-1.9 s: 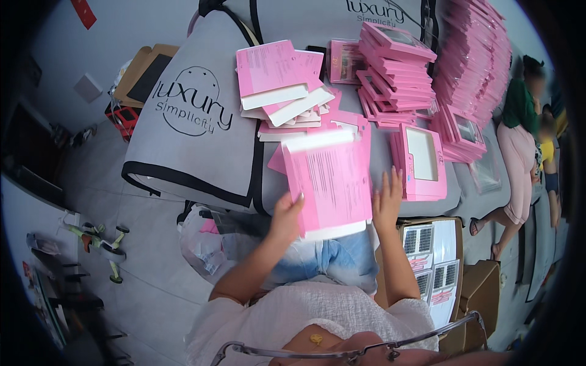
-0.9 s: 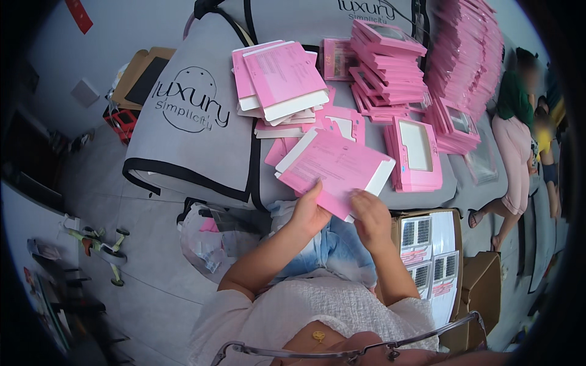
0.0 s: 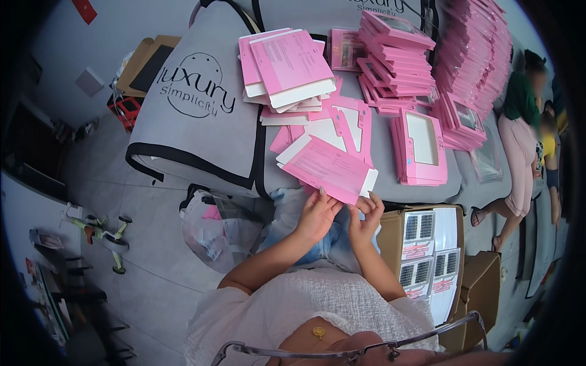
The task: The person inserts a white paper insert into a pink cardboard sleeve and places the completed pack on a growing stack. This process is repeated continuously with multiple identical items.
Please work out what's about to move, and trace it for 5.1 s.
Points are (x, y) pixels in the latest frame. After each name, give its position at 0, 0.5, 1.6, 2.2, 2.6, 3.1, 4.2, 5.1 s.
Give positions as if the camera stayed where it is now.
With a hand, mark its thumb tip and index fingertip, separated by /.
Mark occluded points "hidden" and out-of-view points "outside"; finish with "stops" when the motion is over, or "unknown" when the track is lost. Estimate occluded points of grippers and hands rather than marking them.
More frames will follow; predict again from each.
pink cardboard sleeve: (328, 168) (338, 159) (331, 180) (334, 178) (335, 176) (377, 182) (364, 172) (332, 194)
left hand: (322, 188)/(333, 184) (304, 178)/(318, 171) (312, 194)/(330, 189) (322, 198)/(329, 189) (329, 196)/(333, 188) (353, 229)/(352, 200) (356, 217)/(357, 191) (312, 196)/(317, 191)
right hand: (348, 205)/(369, 193) (337, 223)/(351, 200) (320, 220)/(322, 202) (325, 213)/(345, 195) (337, 212)/(351, 194) (387, 215)/(394, 182) (369, 206)/(361, 184) (363, 181)/(371, 163)

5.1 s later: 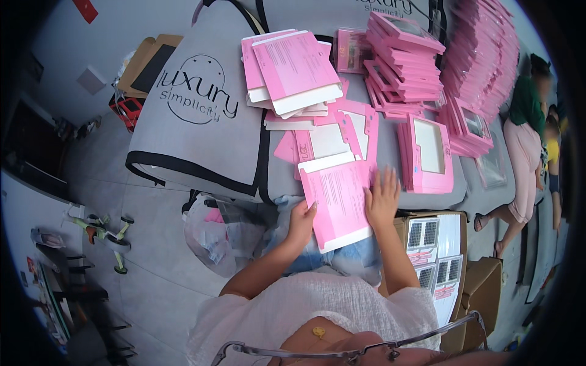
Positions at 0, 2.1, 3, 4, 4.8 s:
pink cardboard sleeve: (337, 201) (293, 32) stops
pink cardboard sleeve: (328, 141) (343, 171) (330, 178) (355, 184) (359, 171)
left hand: (316, 203)/(322, 198) (318, 174)/(328, 165) (331, 194)/(341, 186) (350, 215)/(349, 189) (356, 215)/(354, 177)
right hand: (368, 189)/(378, 171) (356, 225)/(353, 210) (343, 213)/(368, 190) (372, 188)/(388, 150) (372, 210)/(364, 197)

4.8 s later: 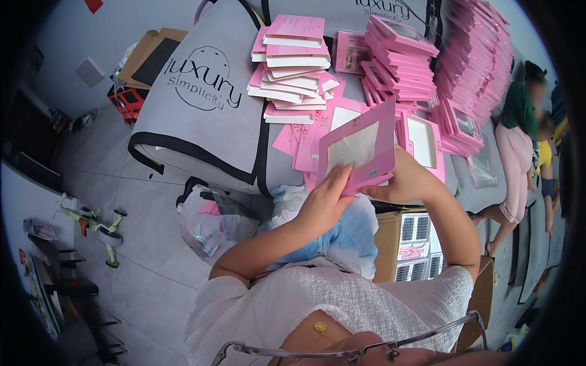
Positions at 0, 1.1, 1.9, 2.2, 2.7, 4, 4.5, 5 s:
pink cardboard sleeve: (357, 151) (342, 230) (349, 224) (344, 182) (328, 170) (291, 51) stops
pink cardboard sleeve: (341, 119) (341, 119) (341, 119) (341, 119) (341, 119) (340, 140) (331, 169) (323, 165)
left hand: (352, 201)/(351, 163) (347, 223)/(349, 197) (341, 209)/(342, 209) (316, 176)/(321, 175) (306, 167)/(309, 168) (321, 152)/(333, 147) (315, 178)/(330, 176) (326, 188)/(329, 178)
right hand: (369, 193)/(361, 179) (347, 199)/(335, 206) (365, 192)/(360, 195) (354, 186)/(356, 170) (340, 164)/(343, 147) (360, 191)/(353, 176) (329, 216)/(333, 203) (344, 199)/(370, 182)

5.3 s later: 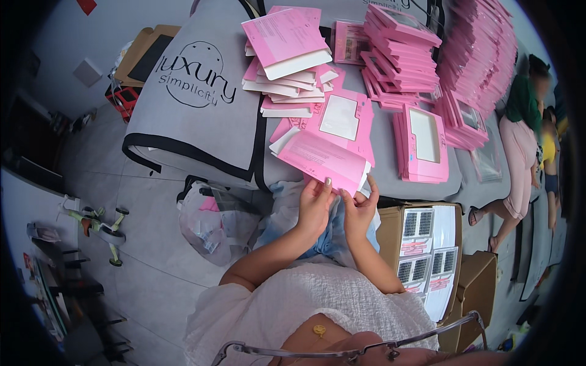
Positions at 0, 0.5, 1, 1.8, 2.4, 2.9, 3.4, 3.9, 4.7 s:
pink cardboard sleeve: (321, 161) (358, 157) (373, 166) (382, 217) (336, 159) (328, 169) (314, 55) (292, 28) (292, 28)
pink cardboard sleeve: (339, 121) (339, 121) (339, 121) (339, 121) (339, 121) (339, 121) (339, 121) (344, 129) (342, 161)
left hand: (328, 180)/(331, 172) (342, 208)/(338, 173) (354, 216)/(359, 174) (342, 233)/(361, 209) (323, 169)/(327, 159) (310, 178)/(313, 172) (275, 57)/(277, 46) (335, 161)/(336, 136) (318, 165)/(332, 161)
right hand: (343, 193)/(365, 178) (362, 188)/(368, 161) (372, 196)/(368, 180) (391, 279)/(374, 258) (350, 167)/(345, 141) (347, 153)/(348, 136) (361, 152)/(370, 141) (359, 137)/(370, 138) (370, 201)/(371, 188)

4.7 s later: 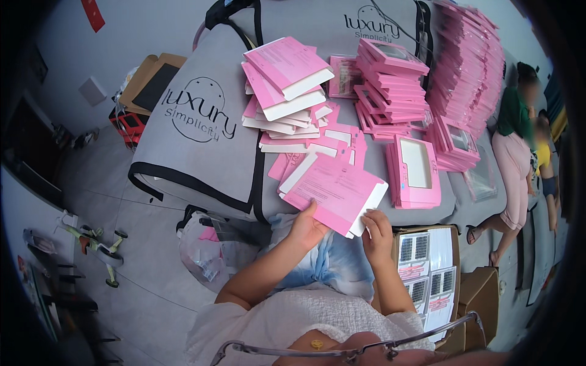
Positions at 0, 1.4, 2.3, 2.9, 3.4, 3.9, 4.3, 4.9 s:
pink cardboard sleeve: (333, 193) (327, 183) (365, 189) (327, 209) (326, 184) (284, 66) stops
pink cardboard sleeve: (320, 149) (320, 149) (320, 149) (320, 149) (317, 161) (314, 172) (328, 171) (326, 199)
left hand: (314, 197)/(327, 193) (334, 213)/(335, 202) (332, 223)/(341, 201) (312, 215)/(316, 213) (304, 201)/(306, 193) (267, 89)/(264, 77) (317, 175)/(314, 167) (306, 201)/(320, 196)
right hand: (364, 228)/(364, 216) (356, 220)/(390, 196) (371, 209)/(365, 197) (326, 192)/(324, 176) (372, 195)/(372, 181) (329, 196)/(346, 185) (344, 196)/(356, 176) (354, 236)/(352, 224)

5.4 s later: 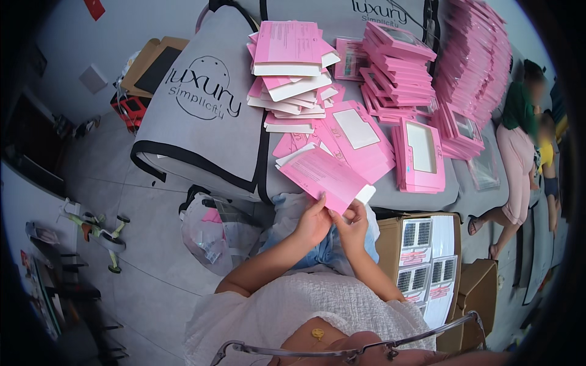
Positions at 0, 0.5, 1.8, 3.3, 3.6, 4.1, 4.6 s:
pink cardboard sleeve: (325, 178) (315, 175) (338, 185) (279, 37) stops
pink cardboard sleeve: (359, 138) (359, 138) (359, 138) (353, 147) (349, 153) (329, 156) (333, 183)
left hand: (319, 192)/(332, 189) (330, 201)/(332, 197) (328, 194)/(330, 185) (315, 147)/(318, 137) (332, 175)/(333, 165) (320, 162)/(334, 157) (317, 185)/(331, 183)
right hand: (331, 213)/(342, 201) (342, 209)/(365, 192) (312, 189)/(308, 171) (357, 155)/(381, 145) (366, 161)/(376, 160) (350, 203)/(345, 189) (336, 218)/(364, 190)

